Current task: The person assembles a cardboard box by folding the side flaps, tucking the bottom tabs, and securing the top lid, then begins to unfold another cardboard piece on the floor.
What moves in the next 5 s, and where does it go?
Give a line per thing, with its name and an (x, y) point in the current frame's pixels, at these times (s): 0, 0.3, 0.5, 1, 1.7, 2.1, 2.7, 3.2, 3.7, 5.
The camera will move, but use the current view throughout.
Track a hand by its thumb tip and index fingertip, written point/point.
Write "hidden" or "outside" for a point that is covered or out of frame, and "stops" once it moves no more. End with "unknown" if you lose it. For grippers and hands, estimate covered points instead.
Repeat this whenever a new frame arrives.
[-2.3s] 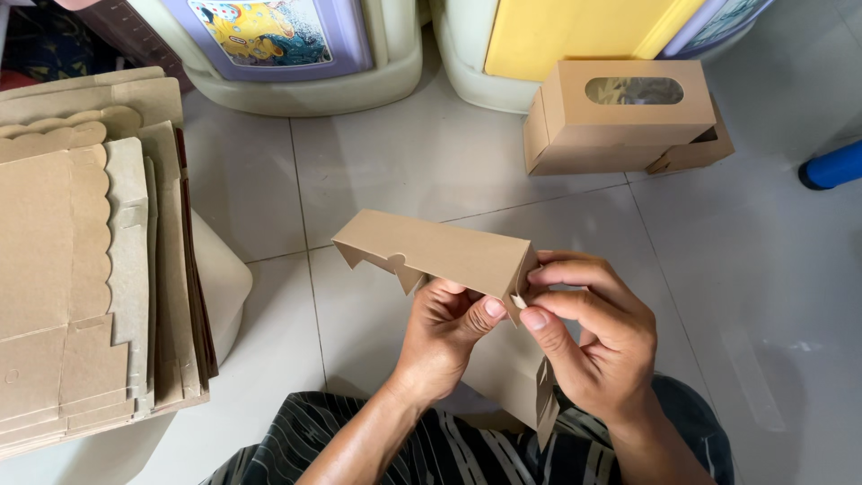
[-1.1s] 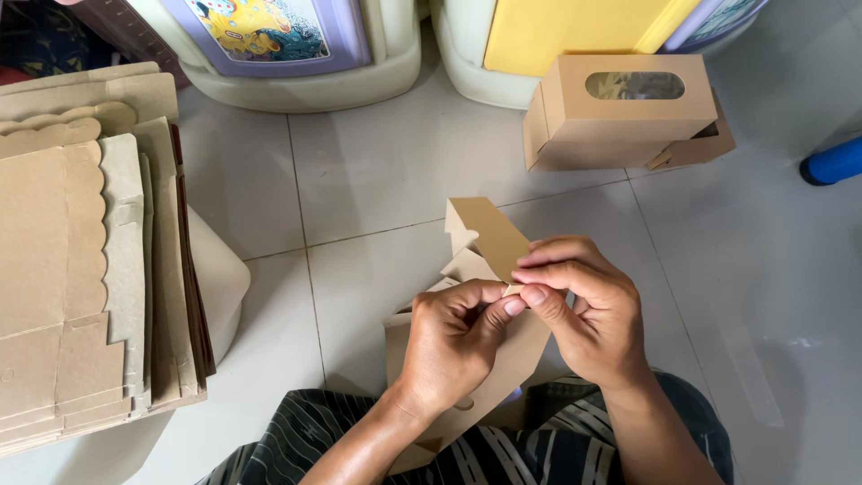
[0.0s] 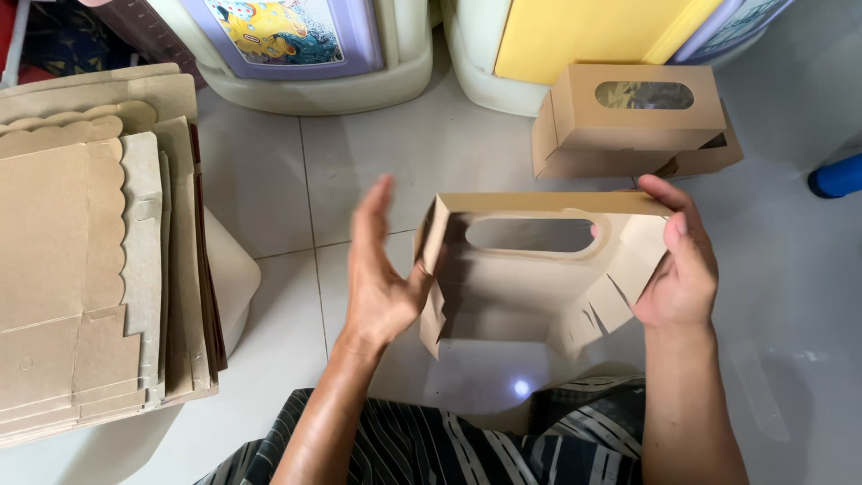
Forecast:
brown cardboard box with oval window: (539, 263) (528, 277) (525, 278) (533, 286) (541, 280) (542, 281) (540, 278) (555, 275) (526, 290) (519, 303)
left hand: (442, 249)/(386, 179) (454, 274)/(460, 201) (471, 269)/(457, 226) (482, 279)/(481, 266) (508, 284)/(513, 281) (504, 283)/(510, 283) (505, 282)/(508, 282) (507, 289)/(508, 292) (541, 311)/(516, 251) (512, 301)/(511, 242)
right hand: (676, 220)/(645, 180) (659, 208)/(698, 184) (597, 249)/(586, 251) (542, 274)/(543, 265) (536, 287)/(542, 294) (536, 289)/(543, 294) (531, 291)/(541, 287) (523, 291)/(516, 267) (543, 277)/(533, 257) (518, 283)/(502, 272)

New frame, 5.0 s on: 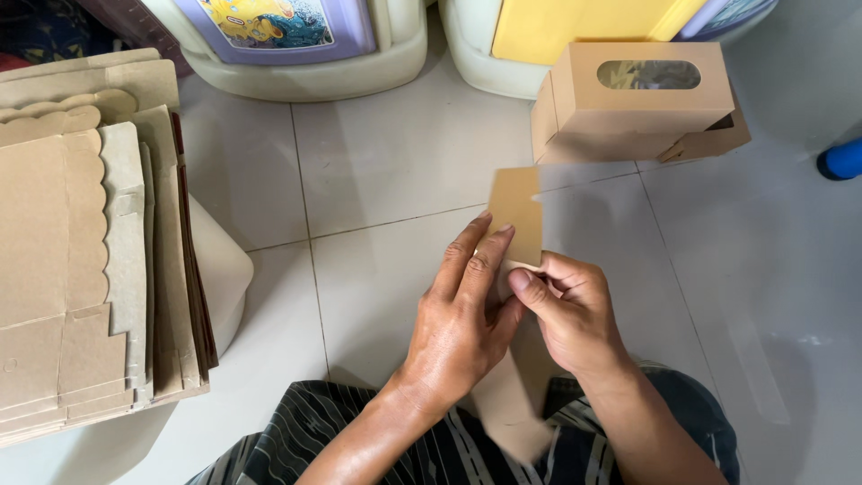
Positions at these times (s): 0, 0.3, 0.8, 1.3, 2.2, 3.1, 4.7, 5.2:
brown cardboard box with oval window: (516, 296) (514, 297) (467, 263) (425, 233) (444, 219) (451, 261) (452, 242) (462, 288)
left hand: (509, 295)/(507, 234) (502, 287)/(508, 234) (413, 256)/(391, 203) (289, 223)/(287, 181) (460, 233)/(447, 205) (493, 273)/(496, 258) (477, 320)/(520, 301) (496, 294)/(522, 297)
right hand: (515, 276)/(498, 265) (495, 284)/(509, 311) (594, 217)/(584, 204) (543, 245)/(548, 250) (532, 225)/(520, 202) (555, 277)/(543, 295) (556, 275)/(550, 271) (543, 275)/(541, 286)

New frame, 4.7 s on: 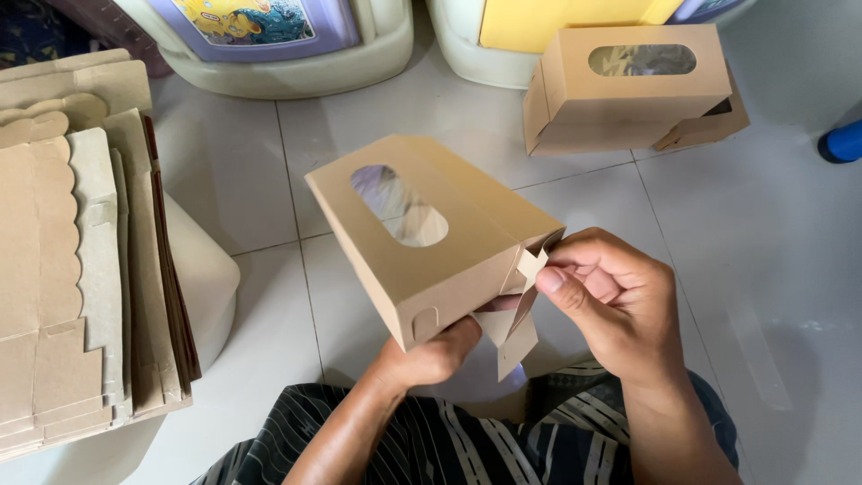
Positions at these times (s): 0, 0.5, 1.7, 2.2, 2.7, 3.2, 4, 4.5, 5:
brown cardboard box with oval window: (438, 242) (449, 290) (443, 298) (477, 292) (459, 267) (449, 268) (414, 269) (391, 253) (386, 169)
left hand: (467, 321)/(511, 300) (485, 295)/(512, 297) (503, 312)/(515, 303) (514, 335)/(521, 319) (449, 261)/(448, 221) (486, 280)/(477, 246) (396, 223)/(382, 210) (341, 204)/(359, 201) (452, 261)/(465, 218)
right hand: (544, 275)/(538, 272) (530, 276)/(530, 287) (504, 295)/(514, 260) (533, 260)/(547, 239) (501, 304)/(515, 241) (482, 291)/(507, 237) (502, 366)/(483, 220) (473, 346)/(494, 210) (476, 300)/(467, 225)

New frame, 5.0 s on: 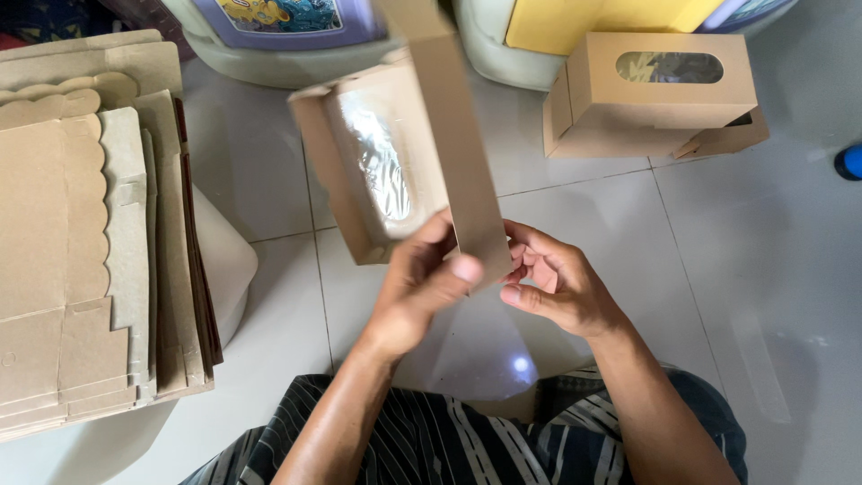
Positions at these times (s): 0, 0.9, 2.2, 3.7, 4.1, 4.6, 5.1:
brown cardboard box with oval window: (418, 162) (466, 212) (465, 290) (462, 306) (462, 310) (485, 316) (479, 307)
left hand: (484, 257)/(497, 215) (444, 227)/(456, 195) (500, 253)/(497, 254) (489, 256)/(487, 257) (491, 254)/(488, 252) (507, 267)/(513, 260) (513, 271)/(490, 284)
right hand: (498, 297)/(490, 222) (499, 281)/(517, 249) (538, 247)/(532, 254) (528, 254)/(520, 251) (519, 261)/(514, 255) (508, 269)/(523, 223) (536, 243)/(530, 227)

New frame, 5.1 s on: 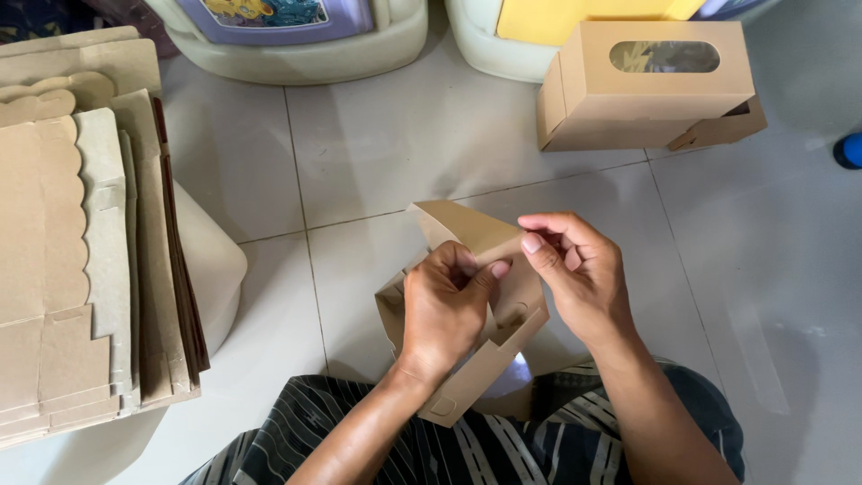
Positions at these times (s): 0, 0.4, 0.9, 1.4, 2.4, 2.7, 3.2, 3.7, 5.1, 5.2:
brown cardboard box with oval window: (471, 303) (495, 235) (484, 218) (446, 235) (483, 238) (494, 231) (512, 212) (443, 254) (463, 266) (462, 266)
left hand: (505, 266)/(482, 280) (534, 303)/(521, 311) (502, 291)/(500, 226) (475, 224)/(502, 242) (519, 318)/(524, 279) (524, 331)/(524, 255) (486, 261)/(502, 247) (504, 247)/(532, 258) (523, 263)/(516, 266) (522, 263)/(514, 265)
right hand: (528, 237)/(522, 221) (567, 208)/(533, 193) (536, 301)/(571, 157) (508, 302)/(512, 193) (535, 288)/(494, 263) (537, 294)/(510, 281) (542, 281)/(537, 269) (521, 271)/(522, 260) (542, 256)/(536, 260) (539, 260)/(535, 262)

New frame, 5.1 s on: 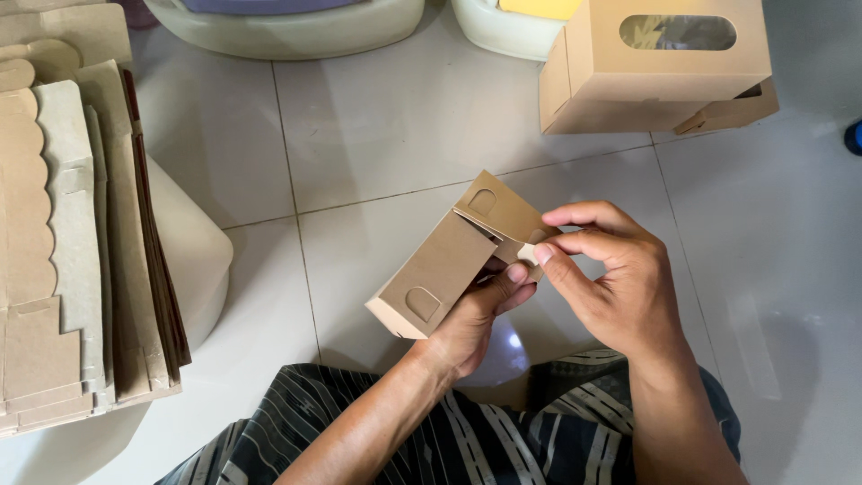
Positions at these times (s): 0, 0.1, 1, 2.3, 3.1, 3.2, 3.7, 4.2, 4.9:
brown cardboard box with oval window: (461, 256) (460, 256) (462, 244) (522, 258) (518, 265) (512, 271) (489, 279) (496, 273) (515, 269)
left hand: (524, 253)/(517, 256) (523, 253)/(514, 255) (514, 248)/(513, 243) (447, 249)/(399, 139) (455, 221)/(393, 143) (450, 225)/(409, 149) (444, 239)/(444, 194) (441, 228)/(368, 138) (512, 258)/(437, 154)
right hand: (544, 246)/(538, 250) (541, 251)/(536, 253) (510, 269)/(519, 240) (617, 218)/(584, 140) (618, 222)/(582, 141) (592, 247)/(572, 151) (512, 332)/(514, 201) (571, 237)/(557, 158) (562, 220)/(561, 159)

